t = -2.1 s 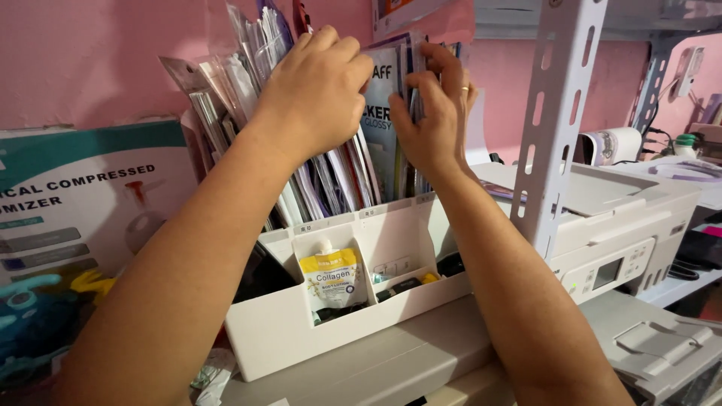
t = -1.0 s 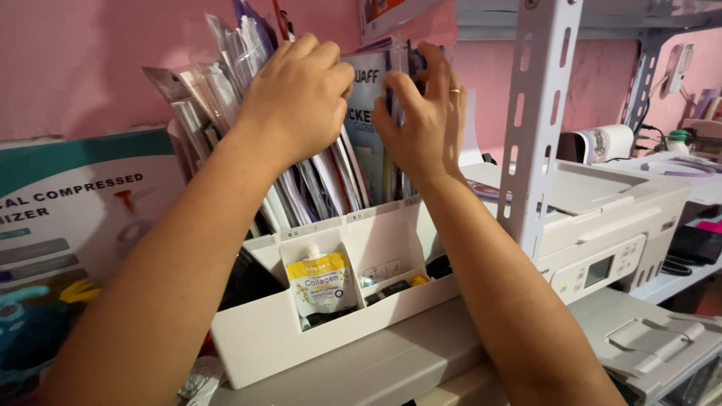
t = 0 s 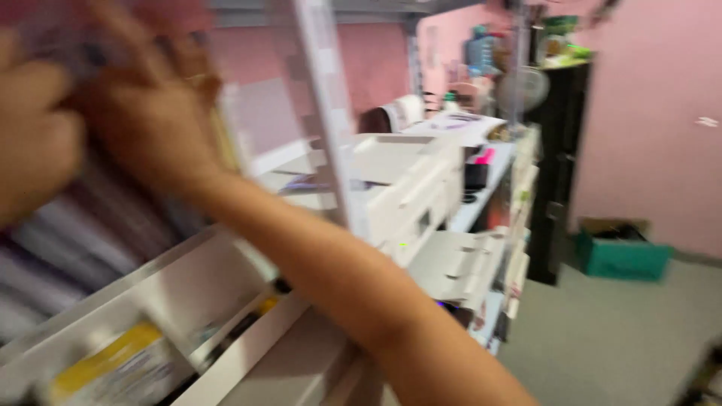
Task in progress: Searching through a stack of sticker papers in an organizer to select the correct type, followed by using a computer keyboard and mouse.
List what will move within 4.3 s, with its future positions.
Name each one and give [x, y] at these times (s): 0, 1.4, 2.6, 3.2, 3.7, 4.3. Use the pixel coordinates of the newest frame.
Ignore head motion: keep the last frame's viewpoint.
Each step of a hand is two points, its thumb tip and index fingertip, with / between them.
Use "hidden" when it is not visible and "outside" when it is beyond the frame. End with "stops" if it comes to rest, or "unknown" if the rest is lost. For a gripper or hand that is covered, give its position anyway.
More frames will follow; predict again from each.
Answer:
Quaff glossy sticker paper pack: hidden [124, 64] [114, 158] [162, 153] [155, 151] [155, 152]
stack of plastic-wrapped paper packs: hidden outside [6, 228] [10, 233] [22, 229] [10, 233]
right hand: [100, 97]/[104, 111] [131, 57]/[175, 73] [80, 116]/[136, 116] [128, 123]/[139, 117] [130, 117]/[153, 126] [103, 89]/[164, 113]

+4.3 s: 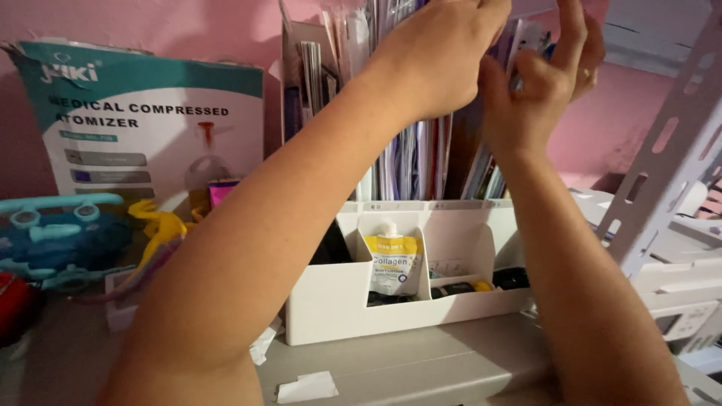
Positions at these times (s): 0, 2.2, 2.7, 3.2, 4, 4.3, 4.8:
black LED gaming mouse: hidden hidden hidden [633, 398] outside outside outside
left hand: [458, 54]/[497, 26] [457, 65]/[453, 34] unknown
right hand: [489, 64]/[520, 96] outside outside outside outside/[614, 396] outside/[614, 399] outside/[608, 395]

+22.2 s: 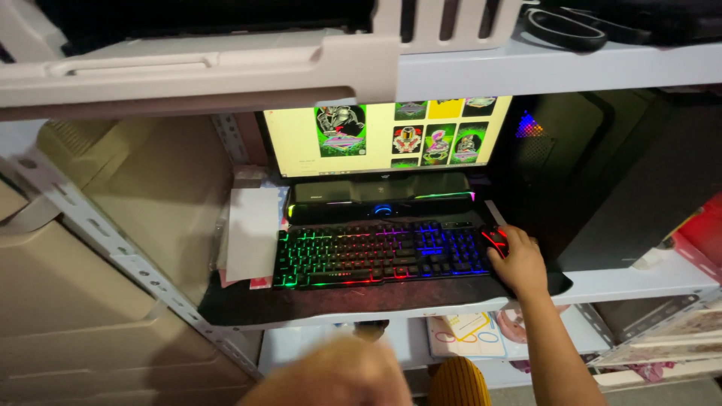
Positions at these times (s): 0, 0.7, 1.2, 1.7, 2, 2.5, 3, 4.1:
left hand: [394, 400]/outside [295, 267]/[263, 245] [291, 267]/[268, 249] [290, 269]/[272, 252] [291, 268]/[274, 251] [295, 269]/[272, 253] [295, 269]/[272, 254] [304, 278]/[279, 254]

